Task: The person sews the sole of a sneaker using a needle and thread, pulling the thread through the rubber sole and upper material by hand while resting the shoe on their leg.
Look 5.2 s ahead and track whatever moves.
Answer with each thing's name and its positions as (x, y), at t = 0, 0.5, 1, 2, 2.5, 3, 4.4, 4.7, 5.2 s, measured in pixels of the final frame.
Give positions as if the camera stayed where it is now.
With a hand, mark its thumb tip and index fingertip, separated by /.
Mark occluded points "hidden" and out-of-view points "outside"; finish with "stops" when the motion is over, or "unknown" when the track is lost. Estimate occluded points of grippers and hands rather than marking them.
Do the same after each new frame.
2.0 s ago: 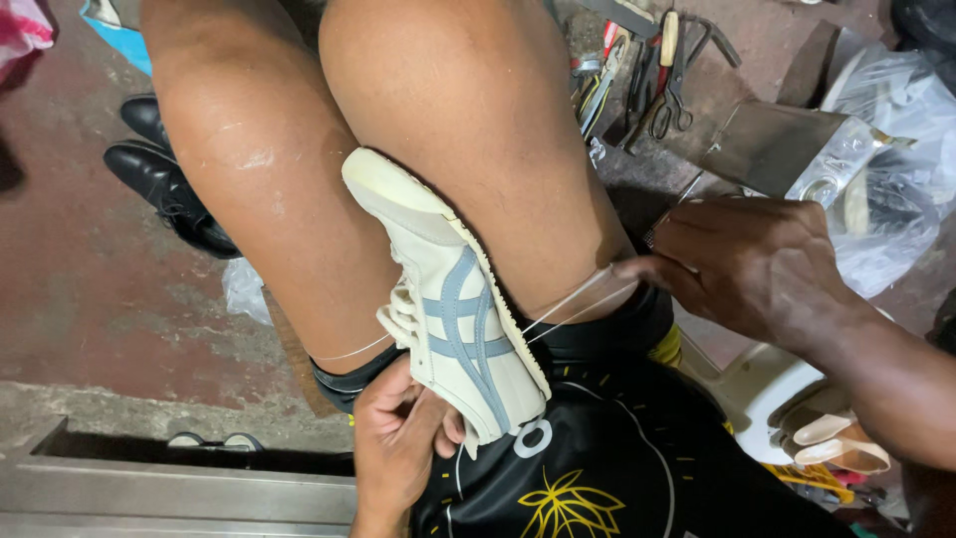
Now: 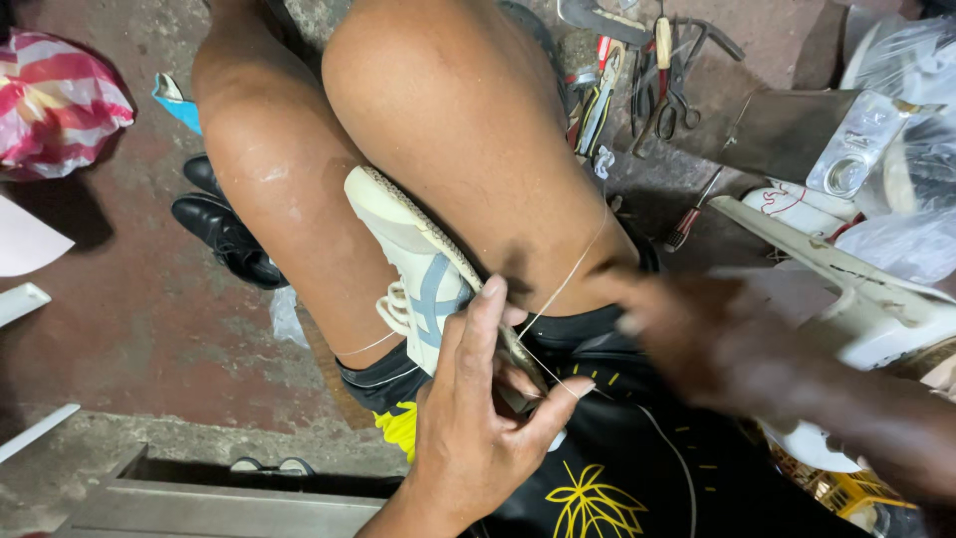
cream sneaker with blue-gray stripes: (433, 284) (447, 302) (450, 306) (442, 307) (468, 305) (461, 312) (443, 297) (446, 305) (456, 312)
stitching awl needle: hidden (580, 332) (550, 335) hidden hidden hidden (583, 280) (633, 256) (607, 266)
white sewing thread: (556, 296) (526, 321) (536, 331) (527, 337) (539, 342) (570, 287) (550, 317) (556, 315) (521, 341)
left hand: (579, 387)/(495, 280) (444, 396)/(414, 386) (347, 426)/(327, 449) (430, 388)/(420, 419) (439, 385)/(387, 353) (393, 334)/(367, 330) (463, 364)/(465, 345) (472, 368)/(467, 337) (484, 373)/(482, 360)
right hand: (637, 313)/(604, 275) (558, 383)/(539, 289) (507, 395)/(499, 296) (522, 400)/(531, 321) (538, 407)/(532, 303) (526, 416)/(525, 256) (591, 310)/(597, 299) (610, 301)/(610, 316) (531, 323)/(558, 329)

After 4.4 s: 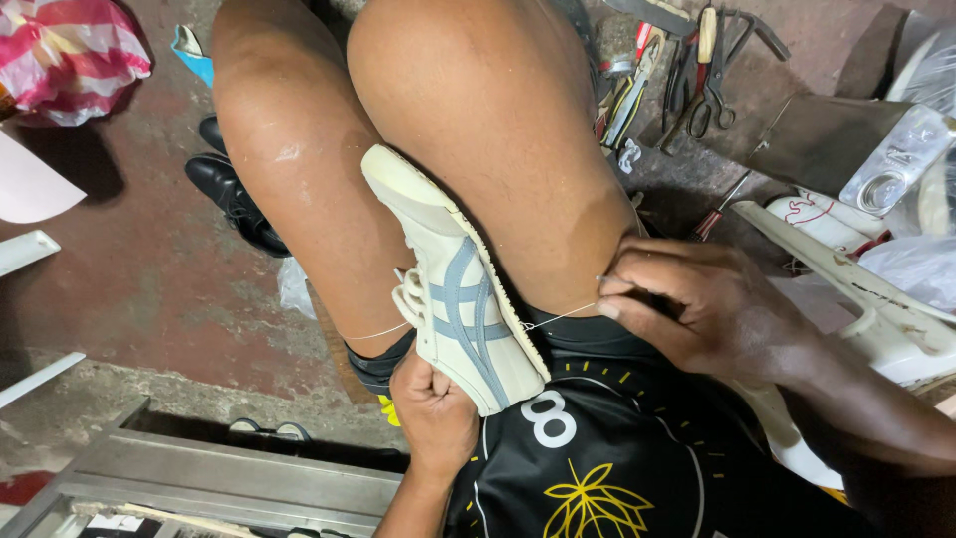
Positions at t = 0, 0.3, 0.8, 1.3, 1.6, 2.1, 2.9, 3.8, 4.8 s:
cream sneaker with blue-gray stripes: (456, 287) (458, 296) (467, 303) (462, 290) (447, 290) (451, 308) (426, 289) (402, 255) (414, 243)
stitching awl needle: (602, 278) (658, 256) (629, 265) (605, 273) (625, 281) (643, 286) (626, 300) (543, 272) (527, 277)
white sewing thread: (565, 314) (574, 312) (534, 336) (543, 323) (536, 324) (552, 342) (530, 311) (567, 232) (575, 214)
left hand: (471, 356)/(474, 337) (482, 361)/(478, 329) (493, 367)/(492, 354) (501, 378)/(494, 347) (462, 381)/(468, 350) (423, 421)/(447, 337) (439, 411)/(447, 370) (411, 338)/(419, 312) (429, 338)/(433, 307)
right hand: (608, 309)/(614, 298) (631, 301)/(630, 316) (546, 319)/(573, 326) (578, 287)/(595, 313) (596, 299)/(591, 316) (613, 304)/(599, 307) (581, 327)/(577, 301) (524, 307)/(539, 338) (506, 304)/(528, 324)

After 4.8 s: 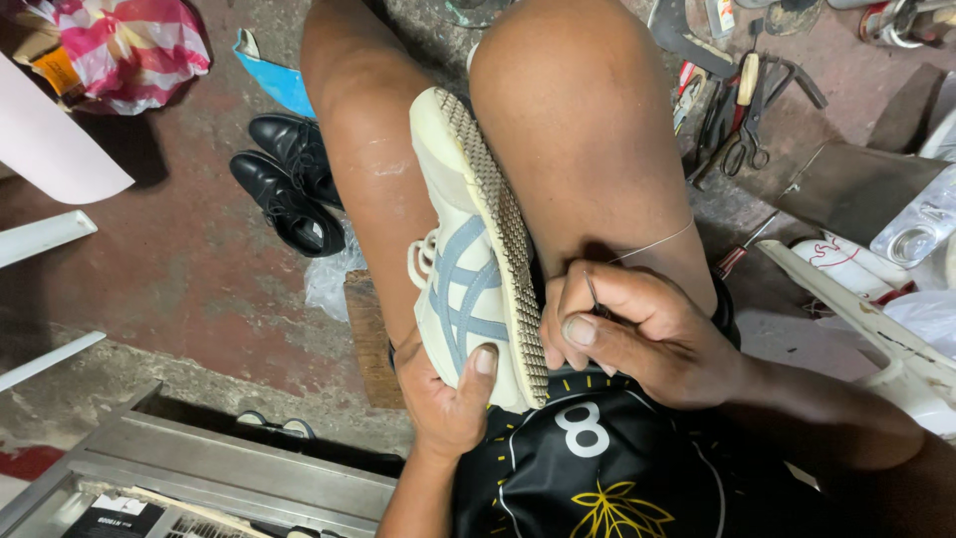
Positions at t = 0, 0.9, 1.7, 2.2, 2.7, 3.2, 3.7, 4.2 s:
cream sneaker with blue-gray stripes: (475, 257) (491, 282) (465, 284) (471, 284) (496, 280) (501, 292) (515, 289) (529, 289)
stitching awl needle: (595, 302) (625, 334) (520, 356) (508, 364) (564, 319) (560, 330) (555, 326) hidden
white sewing thread: (650, 247) (558, 336) (609, 252) stops
left hand: (484, 351)/(485, 319) (525, 369)/(506, 338) (437, 385)/(458, 308) (458, 390)/(472, 328) (486, 400)/(508, 358) (520, 347)/(512, 313) (524, 348)/(520, 318) (464, 370)/(473, 371)
right hand: (573, 326)/(591, 347) (612, 286)/(614, 323) (587, 375)/(542, 347) (574, 379)/(518, 353) (628, 350)/(573, 307) (620, 360)/(570, 313) (597, 353)/(567, 324) (614, 322)/(603, 317)

